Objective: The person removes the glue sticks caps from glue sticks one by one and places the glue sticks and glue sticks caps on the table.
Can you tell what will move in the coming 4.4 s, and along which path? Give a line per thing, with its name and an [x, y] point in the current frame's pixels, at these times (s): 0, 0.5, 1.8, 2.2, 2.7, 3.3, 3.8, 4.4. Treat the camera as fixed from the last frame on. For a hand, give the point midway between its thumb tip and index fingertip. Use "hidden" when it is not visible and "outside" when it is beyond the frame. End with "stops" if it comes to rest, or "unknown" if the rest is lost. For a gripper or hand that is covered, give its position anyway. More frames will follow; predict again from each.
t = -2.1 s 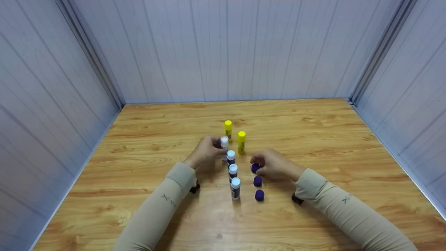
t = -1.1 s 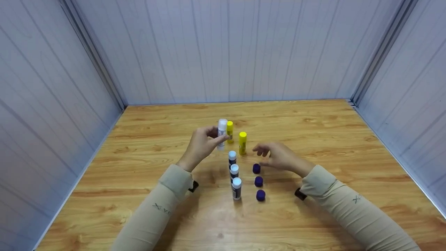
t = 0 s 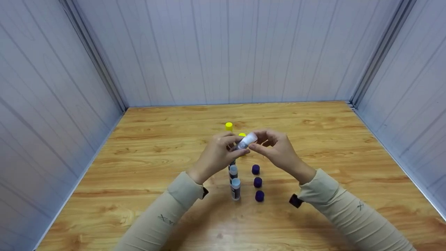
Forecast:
white glue stick: [242, 144] [243, 145] [235, 140] [234, 142] [232, 142] [228, 140] [223, 140] [223, 138]
translucent glue stick cap: [251, 138] [253, 138] [270, 127] [263, 133] [259, 143] [255, 156] stops
left hand: [246, 145] [247, 145] [237, 141] [238, 141] [236, 142] [232, 141] [226, 140] [225, 139]
right hand: [247, 139] [248, 139] [266, 126] [259, 132] [254, 142] [251, 153] [251, 158] [251, 159]

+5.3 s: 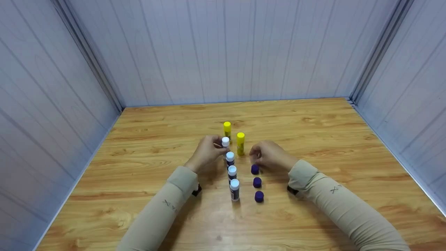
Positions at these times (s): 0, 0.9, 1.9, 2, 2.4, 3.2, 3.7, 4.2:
right hand: [250, 159] [250, 158] [251, 146] [249, 144] [239, 138] [235, 141] stops

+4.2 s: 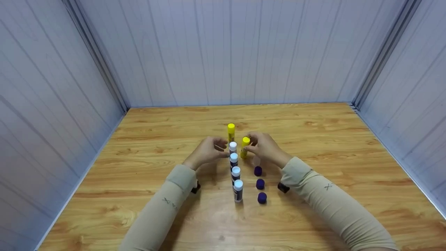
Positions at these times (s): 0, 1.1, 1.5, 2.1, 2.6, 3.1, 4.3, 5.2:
yellow glue stick: [244, 151] [253, 130] [248, 136] [244, 140] [242, 141] [241, 142] [230, 135] [229, 132]
yellow glue stick cap: [246, 141] [266, 126] [263, 130] [258, 134] [256, 135] [255, 136] [264, 131] [257, 136]
left hand: [228, 147] [236, 131] [247, 136] [249, 140] [247, 141] [245, 142] [232, 137] [231, 133]
right hand: [241, 144] [259, 126] [256, 130] [252, 134] [252, 135] [251, 135] [259, 129] [252, 135]

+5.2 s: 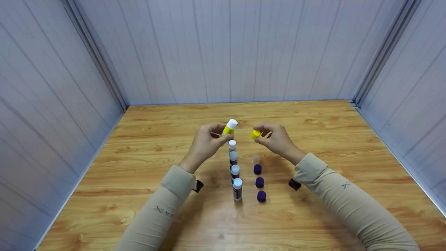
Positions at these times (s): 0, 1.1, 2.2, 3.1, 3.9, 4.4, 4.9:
yellow glue stick: [228, 130] [222, 131] [227, 140] [233, 138] stops
yellow glue stick cap: [256, 135] [254, 148] stops
left hand: [230, 131] [223, 131] [228, 139] [232, 140] [231, 143] [222, 134] [227, 131]
right hand: [251, 133] [251, 147] [252, 149] [252, 148] [252, 148] [251, 146] [258, 140]

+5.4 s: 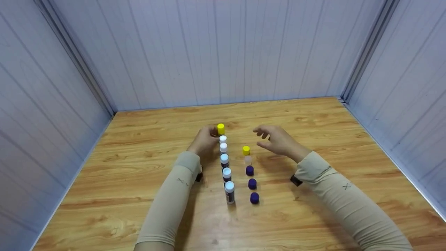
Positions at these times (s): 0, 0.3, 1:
yellow glue stick: [221, 135] [220, 135] [206, 127]
yellow glue stick cap: [221, 128] [220, 127] [205, 116]
left hand: [221, 135] [219, 135] [206, 123]

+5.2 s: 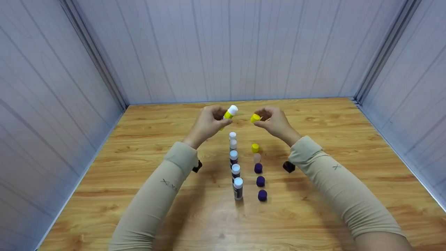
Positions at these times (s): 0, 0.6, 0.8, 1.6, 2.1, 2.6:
yellow glue stick: [228, 116] [223, 117] [222, 118] [221, 124] [225, 129] [229, 131]
yellow glue stick cap: [256, 119] [253, 130] [253, 135] [254, 139] stops
left hand: [230, 116] [225, 117] [224, 117] [223, 122] [225, 128] [228, 132]
right hand: [252, 117] [250, 129] [251, 133] [252, 138] stops

